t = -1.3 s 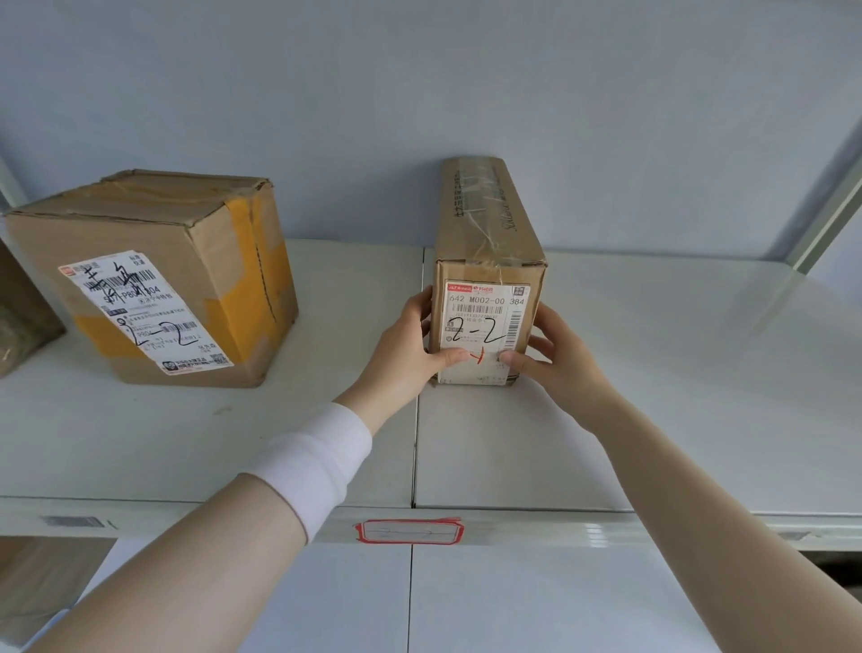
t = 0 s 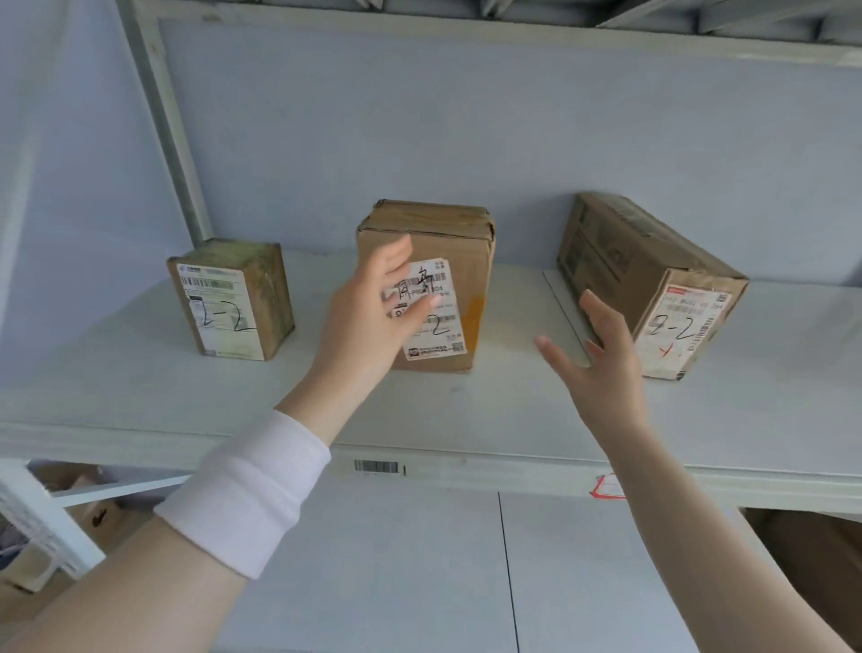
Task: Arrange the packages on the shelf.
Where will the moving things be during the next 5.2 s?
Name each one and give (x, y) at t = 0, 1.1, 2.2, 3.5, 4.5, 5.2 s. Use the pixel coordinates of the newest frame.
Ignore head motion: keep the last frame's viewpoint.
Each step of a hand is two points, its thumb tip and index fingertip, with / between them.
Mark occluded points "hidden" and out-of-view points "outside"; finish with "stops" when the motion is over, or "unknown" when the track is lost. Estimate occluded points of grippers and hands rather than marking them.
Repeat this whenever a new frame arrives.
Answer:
large cardboard box with orange tape: (428, 285) (443, 285) (454, 281) stops
small cardboard box with greenish tape: (232, 299) (232, 299) (232, 299) (284, 306) (302, 299) (300, 303)
left hand: (437, 299)/(408, 233) (415, 332)/(387, 298) (403, 339)/(363, 291) (226, 335)/(206, 297) (239, 323)/(229, 295) (240, 326)/(230, 299)
right hand: (537, 336)/(582, 290) (479, 349)/(488, 317) (500, 341)/(531, 315) (254, 341)/(299, 300) (280, 334)/(306, 301) (279, 336)/(303, 300)

